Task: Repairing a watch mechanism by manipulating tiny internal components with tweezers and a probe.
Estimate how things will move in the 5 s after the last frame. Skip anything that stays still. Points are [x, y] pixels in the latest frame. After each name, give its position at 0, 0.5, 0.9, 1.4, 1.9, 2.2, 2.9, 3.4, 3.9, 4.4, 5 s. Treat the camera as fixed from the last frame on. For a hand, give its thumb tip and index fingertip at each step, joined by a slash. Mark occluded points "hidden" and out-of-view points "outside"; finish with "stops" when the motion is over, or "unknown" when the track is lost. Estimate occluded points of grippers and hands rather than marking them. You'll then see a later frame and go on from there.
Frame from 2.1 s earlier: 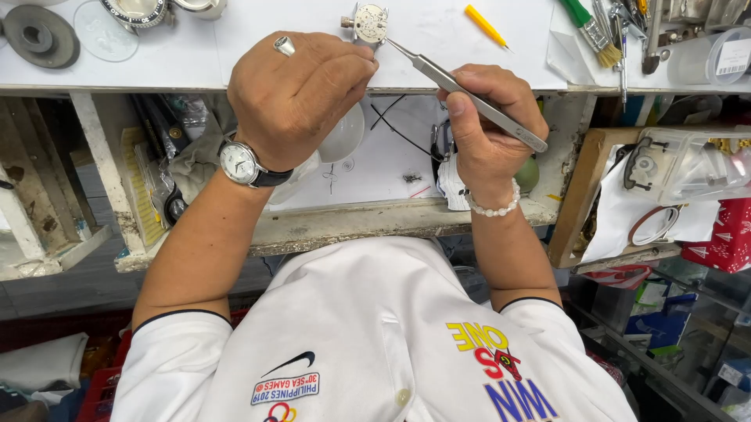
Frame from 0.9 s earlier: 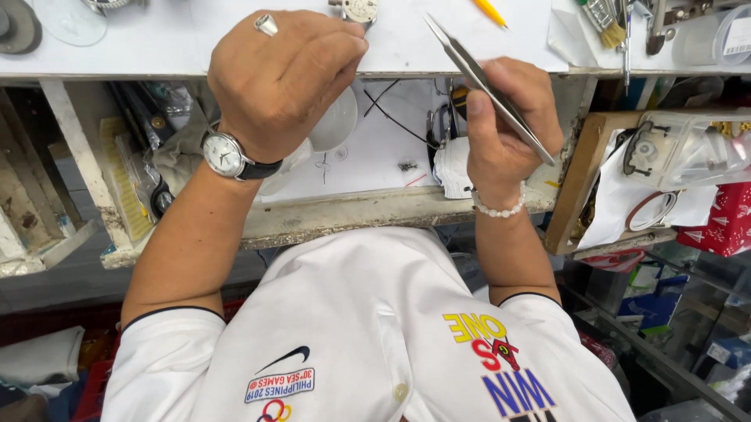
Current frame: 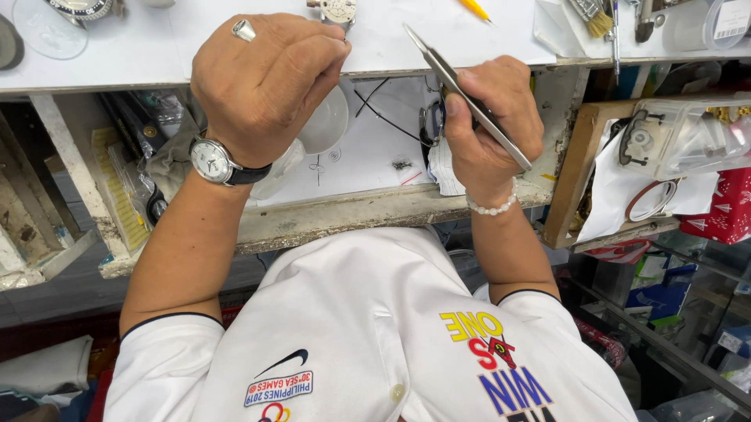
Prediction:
steel tweezers: [468, 97] [453, 63] [451, 63] [467, 72] [441, 85] [442, 85] [438, 88] [436, 89] [444, 92] [524, 72] [403, 65]
thin winding stem with crown: [347, 34] [346, 30] [347, 30] [344, 33] [347, 29] [347, 27] [347, 28] [347, 28] [345, 29] [337, 38] [339, 68]
left hand: [341, 42]/[336, 49] [341, 43]/[336, 46] [342, 45]/[337, 47] [342, 46]/[333, 49] [341, 45]/[336, 47] [340, 48]/[337, 47] [341, 49]/[335, 48] [339, 50]/[337, 48] [339, 50]/[336, 49] [336, 48]/[326, 48] [338, 95]/[320, 97]
right hand: [453, 96]/[463, 81] [440, 59]/[451, 43] [438, 61]/[450, 47] [452, 68]/[465, 52] [427, 91]/[440, 75] [428, 89]/[441, 73] [424, 91]/[436, 75] [423, 93]/[435, 80] [431, 94]/[443, 77] [519, 85]/[538, 53] [348, 87]/[351, 66]

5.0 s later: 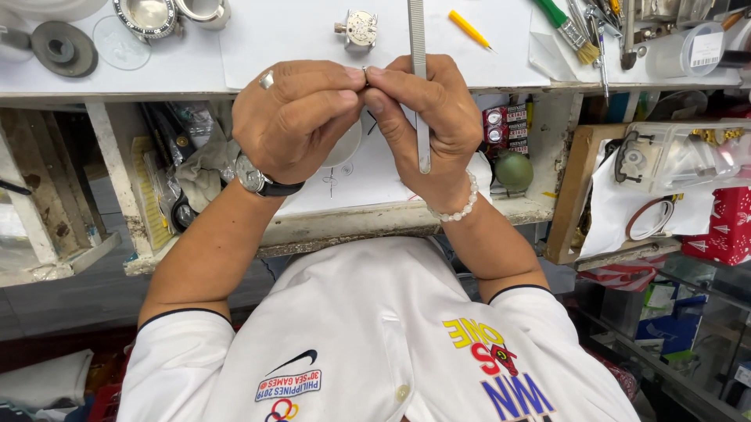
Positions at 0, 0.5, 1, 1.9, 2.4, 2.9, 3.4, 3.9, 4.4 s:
steel tweezers: [419, 73] [456, 47] [434, 36] [427, 36] [431, 37] [430, 36] [432, 46] [457, 53] [396, 95]
watch movement in metal holder: [360, 29] [360, 29] [360, 29] [360, 24] [361, 24] [360, 24] [352, 16] [345, 15] [345, 15]
thin winding stem with crown: [365, 74] [402, 33] [382, 29] [377, 29] [378, 29] [377, 29] [382, 50] [404, 40] [360, 100]
left hand: [362, 98]/[349, 97] [367, 64]/[357, 48] [337, 48]/outside [341, 39]/[332, 2] [345, 38]/[334, 2] [343, 30]/[339, 2] [341, 22]/outside [356, 37]/[328, 25] [355, 106]/[353, 102]
right hand: [371, 92]/[375, 72] [408, 44]/[411, 34] [403, 27]/[393, 27] [396, 24]/[388, 26] [401, 25]/[391, 25] [400, 26]/[389, 26] [399, 51]/[395, 44] [408, 53]/[416, 43] [379, 137]/[373, 97]

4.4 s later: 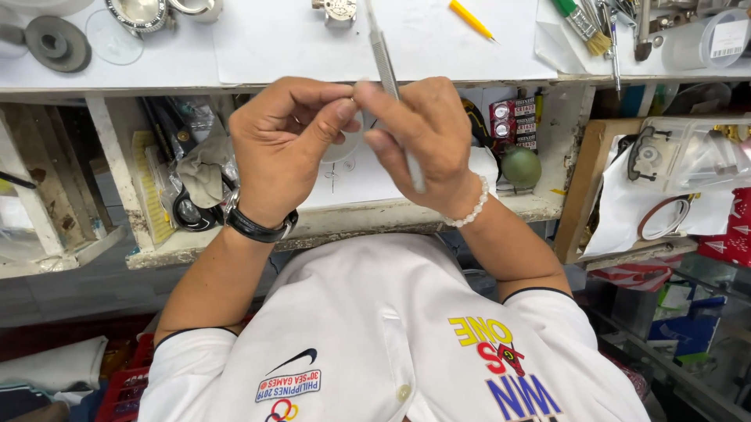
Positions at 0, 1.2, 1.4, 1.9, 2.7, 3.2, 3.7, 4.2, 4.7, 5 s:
steel tweezers: [391, 91] [438, 74] [434, 73] [430, 74] [429, 80] [428, 81] [427, 80] [426, 81] [426, 83] [460, 66]
left hand: [349, 103]/[347, 98] [334, 27]/[330, 31] [333, 30]/[331, 31] [332, 23]/[330, 26] [331, 29]/[331, 32] [331, 28]/[331, 32] [334, 27]/[333, 30] [334, 27]/[333, 31] [334, 25]/[332, 36] [333, 17]/[330, 21]
right hand: [374, 134]/[366, 93] [416, 72]/[425, 52] [412, 71]/[418, 52] [410, 71]/[417, 51] [411, 76]/[419, 61] [409, 77]/[415, 62] [410, 76]/[417, 61] [408, 78]/[415, 63] [407, 80]/[415, 62] [450, 70]/[457, 35]

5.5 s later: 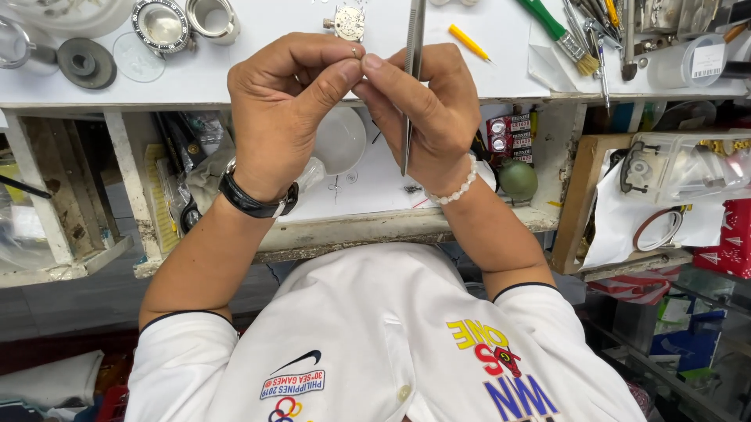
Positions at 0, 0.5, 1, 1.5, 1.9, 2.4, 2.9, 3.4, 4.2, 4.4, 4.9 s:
steel tweezers: [413, 73] [447, 59] [419, 52] stops
thin winding stem with crown: [358, 56] [398, 25] [368, 29] stops
left hand: [356, 65]/[354, 54] [374, 56]/[336, 26] [353, 45]/[314, 24] [349, 45]/[312, 32] [348, 44]/[316, 28] [349, 45]/[318, 25] [348, 43]/[319, 23] [350, 44]/[319, 23] [352, 43]/[321, 20] stops
right hand: [362, 76]/[373, 61] [407, 38]/[408, 27] [377, 35]/[379, 29] stops

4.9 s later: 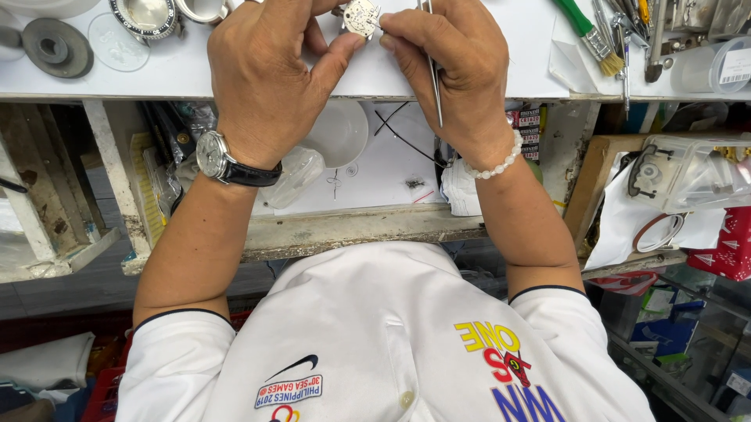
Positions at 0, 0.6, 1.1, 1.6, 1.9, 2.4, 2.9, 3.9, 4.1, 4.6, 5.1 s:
steel tweezers: [431, 53] [434, 52] [486, 70] [524, 78] [449, 51] [439, 49] [579, 62] hidden hidden [545, 45] [545, 45]
yellow oiler probe: hidden hidden [499, 31] [499, 31] [499, 31] [499, 31] [499, 31] [499, 31] [491, 7] [477, 14] [462, 22]
left hand: [356, 35]/[330, 6] [373, 38]/outside [369, 40]/outside [374, 37]/outside [368, 38]/outside [373, 39]/outside [364, 48]/outside [343, 34]/[331, 25] [341, 36]/[329, 19] [337, 35]/[327, 12] [339, 34]/[326, 13]
right hand: [390, 31]/[388, 23] [391, 31]/[396, 15] [441, 63]/[459, 40] [504, 80]/[525, 33] [407, 32]/outside [402, 21]/outside [561, 65]/[589, 28] [493, 39]/[505, 8] [506, 26]/outside outside outside

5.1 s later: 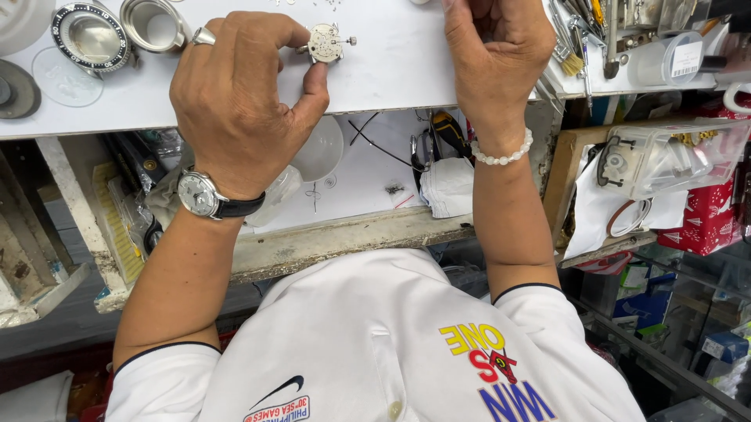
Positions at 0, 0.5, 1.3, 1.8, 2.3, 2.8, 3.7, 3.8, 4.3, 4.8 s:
steel tweezers: [549, 91] [549, 91] [549, 91] [549, 91] [549, 91] [546, 75] [541, 46] [623, 68] [472, 62] [392, 48]
yellow oiler probe: [426, 51] [410, 61] [352, 83] [355, 83] [387, 78] [442, 36] [441, 22] stops
left hand: [305, 55]/[289, 38] [305, 51]/[293, 41] [303, 53]/[294, 42] [304, 56]/[294, 42] [303, 56]/[292, 40] [323, 63]/[298, 38] [325, 62]/[292, 61] [322, 54]/[296, 61] [338, 52]/[288, 48] [332, 54]/[292, 72]
right hand: outside/[460, 2] [417, 60]/[431, 41] [371, 85]/[377, 81] [371, 83]/[376, 80] [390, 79]/[409, 68] [446, 37]/[450, 8] [571, 70]/[568, 43] [610, 75]/[635, 48] [470, 78]/[476, 35] [378, 50]/[386, 22]

